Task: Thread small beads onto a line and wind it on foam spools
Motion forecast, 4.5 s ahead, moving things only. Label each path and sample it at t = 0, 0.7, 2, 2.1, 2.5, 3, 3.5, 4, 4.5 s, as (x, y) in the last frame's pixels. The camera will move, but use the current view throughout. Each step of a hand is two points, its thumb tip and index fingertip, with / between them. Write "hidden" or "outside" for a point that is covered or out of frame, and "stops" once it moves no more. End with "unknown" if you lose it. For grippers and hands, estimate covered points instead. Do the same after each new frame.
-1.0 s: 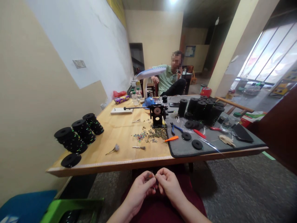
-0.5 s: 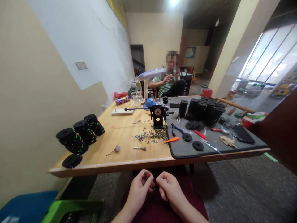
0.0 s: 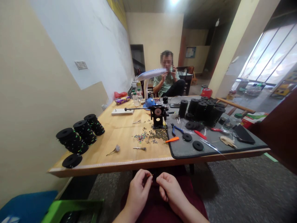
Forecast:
left hand: (151, 176)/(152, 179) (152, 179)/(153, 181) (158, 181)/(156, 186) (157, 181)/(156, 185) (152, 172)/(152, 174) unknown
right hand: (156, 176)/(159, 183) (157, 173)/(159, 180) (157, 174)/(160, 181) (156, 174)/(159, 181) (157, 186)/(160, 188) (160, 178)/(163, 181) (157, 180)/(161, 183) (155, 181)/(157, 182) (153, 178)/(158, 182)

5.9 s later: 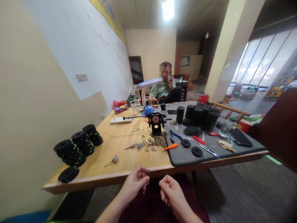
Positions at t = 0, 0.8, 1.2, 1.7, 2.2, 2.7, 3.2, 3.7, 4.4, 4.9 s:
wire bead threader with dark tuft and pale stem: (147, 177) (155, 194) (153, 195) (151, 192) (151, 192) (152, 192) (153, 195) (151, 192) stops
left hand: (149, 175)/(147, 174) (160, 190)/(154, 193) (157, 187)/(155, 190) (155, 185)/(153, 189) (156, 187)/(153, 191) (157, 189)/(155, 193) (158, 190)/(155, 194) (156, 187)/(152, 192) (155, 189)/(155, 193) (158, 190)/(157, 195)
right hand: (159, 179)/(163, 186) (155, 184)/(159, 190) (157, 182)/(160, 189) (154, 186)/(159, 194) (155, 185)/(159, 192) (155, 183)/(158, 189) (158, 181)/(161, 188) (154, 187)/(158, 195) (156, 186)/(159, 193) (157, 183)/(159, 188)

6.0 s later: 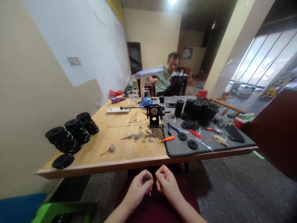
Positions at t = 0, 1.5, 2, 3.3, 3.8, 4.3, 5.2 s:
wire bead threader with dark tuft and pale stem: (148, 183) (139, 182) (138, 177) (148, 183) (149, 184) (149, 183) (146, 179)
left hand: (154, 182)/(152, 181) (150, 177)/(151, 175) (150, 172)/(148, 178) (153, 176)/(149, 178) (155, 178)/(152, 181) (154, 176)/(152, 179) (150, 172)/(149, 176)
right hand: (156, 170)/(158, 176) (153, 177)/(155, 182) (157, 168)/(151, 173) (153, 169)/(156, 175) (150, 172)/(154, 177) (152, 171)/(155, 176) (151, 174)/(154, 181)

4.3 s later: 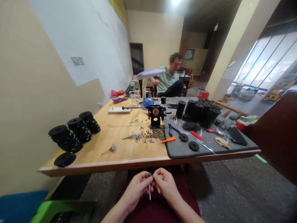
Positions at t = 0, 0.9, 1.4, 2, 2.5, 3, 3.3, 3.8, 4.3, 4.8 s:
wire bead threader with dark tuft and pale stem: (149, 184) (146, 180) (146, 180) (148, 182) (149, 183) (148, 183) (147, 180) (142, 178) (135, 177) (139, 178)
left hand: (155, 177)/(152, 180) (151, 173)/(149, 177) (151, 173)/(150, 177) (154, 176)/(151, 180) (155, 178)/(152, 182) (154, 181)/(152, 182) (153, 179)/(152, 182) (151, 173)/(150, 174) (144, 171)/(143, 171) (151, 171)/(149, 176)
right hand: (153, 172)/(155, 178) (151, 175)/(154, 182) (152, 175)/(154, 182) (152, 173)/(155, 179) (154, 171)/(156, 177) (155, 170)/(157, 175) (154, 172)/(156, 177) (153, 183)/(155, 186) (157, 179)/(159, 180) (152, 177)/(155, 182)

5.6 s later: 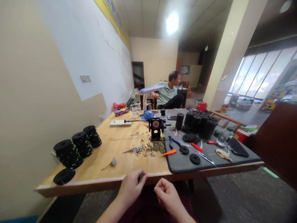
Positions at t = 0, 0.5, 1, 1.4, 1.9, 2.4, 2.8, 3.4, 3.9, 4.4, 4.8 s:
wire bead threader with dark tuft and pale stem: (141, 177) hidden hidden hidden (141, 159) stops
left hand: (146, 175)/(146, 180) (153, 155)/(154, 155) (161, 150)/(160, 146) (161, 148)/(161, 147) (156, 185)/(156, 185) (157, 186)/(158, 188) (157, 186)/(159, 189) (157, 187)/(158, 189) (160, 189)/(160, 191) (157, 185)/(155, 188) (151, 179)/(149, 180)
right hand: (153, 187)/(158, 191) (163, 182)/(166, 189) (168, 183)/(171, 190) (168, 183)/(171, 191) (158, 193)/(162, 199) (157, 195)/(161, 201) (158, 197)/(162, 200) (159, 195)/(161, 201) (159, 190)/(160, 198) (157, 191)/(159, 198) (159, 193)/(158, 199)

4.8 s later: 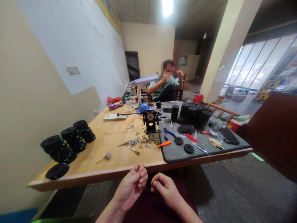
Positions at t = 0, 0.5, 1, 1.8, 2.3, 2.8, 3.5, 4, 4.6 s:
wire bead threader with dark tuft and pale stem: (135, 151) (135, 151) (135, 151) (137, 152) (143, 179) (149, 188) (148, 188) (146, 186) (146, 187)
thin line with small beads: (152, 183) (151, 181) (151, 176) hidden hidden (152, 181) (152, 182) (151, 183) (151, 185)
left hand: (144, 170)/(142, 170) (146, 163)/(143, 165) (152, 170)/(150, 176) (136, 153)/(139, 156) (148, 176)/(143, 177) (154, 184)/(149, 187) (154, 183)/(151, 185) (151, 181)/(149, 184) (153, 183)/(149, 187)
right hand: (153, 181)/(152, 186) (155, 178)/(152, 180) (151, 179)/(151, 182) (156, 175)/(158, 179) (155, 175)/(158, 180) (152, 178)/(156, 184) (152, 179)/(155, 184) (149, 184)/(154, 191) (150, 182)/(154, 188)

